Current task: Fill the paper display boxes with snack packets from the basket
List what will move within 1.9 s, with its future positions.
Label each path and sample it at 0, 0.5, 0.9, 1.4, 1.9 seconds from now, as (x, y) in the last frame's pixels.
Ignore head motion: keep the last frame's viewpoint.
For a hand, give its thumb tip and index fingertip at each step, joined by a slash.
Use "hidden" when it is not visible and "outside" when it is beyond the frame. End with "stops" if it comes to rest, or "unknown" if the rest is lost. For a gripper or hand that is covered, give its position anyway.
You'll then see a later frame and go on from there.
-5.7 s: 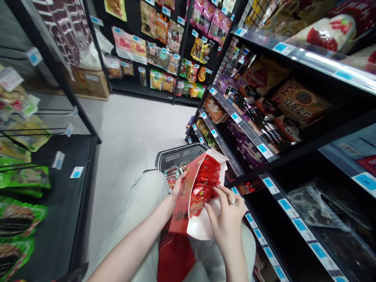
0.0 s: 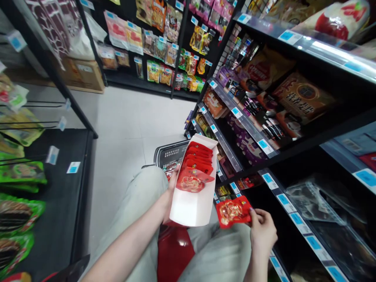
red paper display box: hidden (155, 164) (178, 181) (202, 198) (201, 194)
red snack packet: (233, 211) (189, 181) hidden hidden hidden
red snack packet: hidden (159, 158) (180, 176) (212, 203) (275, 245)
right hand: (251, 207)/(253, 212) (199, 191)/(200, 189) (225, 195)/(225, 190) (221, 208)/(221, 210) (262, 218)/(262, 206)

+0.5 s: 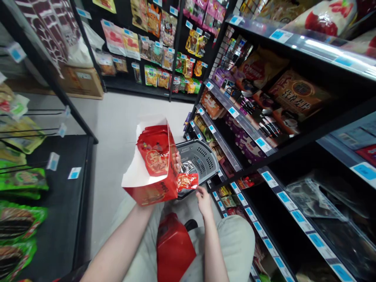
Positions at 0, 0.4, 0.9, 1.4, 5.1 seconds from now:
red paper display box: (153, 166) (176, 182) (201, 198) (200, 194) (198, 195)
red snack packet: (156, 160) (177, 177) (210, 203) (272, 242) hidden
red snack packet: hidden hidden hidden (202, 187) (203, 200)
right hand: (198, 191)/(199, 189) (222, 194)/(222, 190) (218, 207)/(218, 209) (259, 215)/(259, 204) (214, 202)/(214, 198)

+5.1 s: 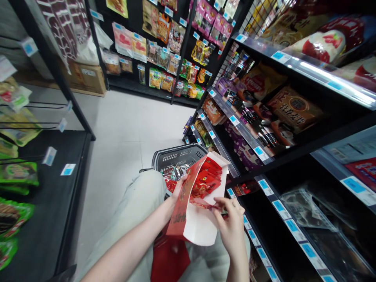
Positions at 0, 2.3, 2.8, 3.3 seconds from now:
red paper display box: (197, 200) hidden (202, 212) hidden
red snack packet: (203, 187) hidden (209, 195) (250, 221)
right hand: (214, 207)/(214, 203) (202, 198)/(200, 197) (219, 199)/(224, 192) (263, 217)/(258, 219)

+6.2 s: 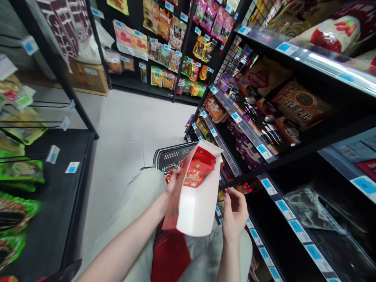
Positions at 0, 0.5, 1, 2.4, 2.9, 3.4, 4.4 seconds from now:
red paper display box: hidden (201, 209) hidden hidden hidden (193, 186) (205, 212)
red snack packet: hidden (213, 190) (218, 195) (245, 228) (201, 183) hidden hidden
red snack packet: hidden hidden hidden hidden hidden (193, 169) (284, 258)
right hand: (224, 193)/(225, 189) (223, 197)/(227, 188) (240, 199)/(240, 201) (255, 211)/(257, 209) (208, 195)/(208, 191) (224, 192)/(224, 189) (269, 217)/(275, 228)

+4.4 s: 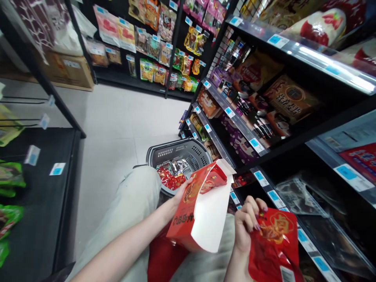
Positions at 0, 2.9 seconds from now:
red snack packet: (210, 183) (235, 199)
right hand: (261, 206)/(266, 216) (254, 193)/(254, 194)

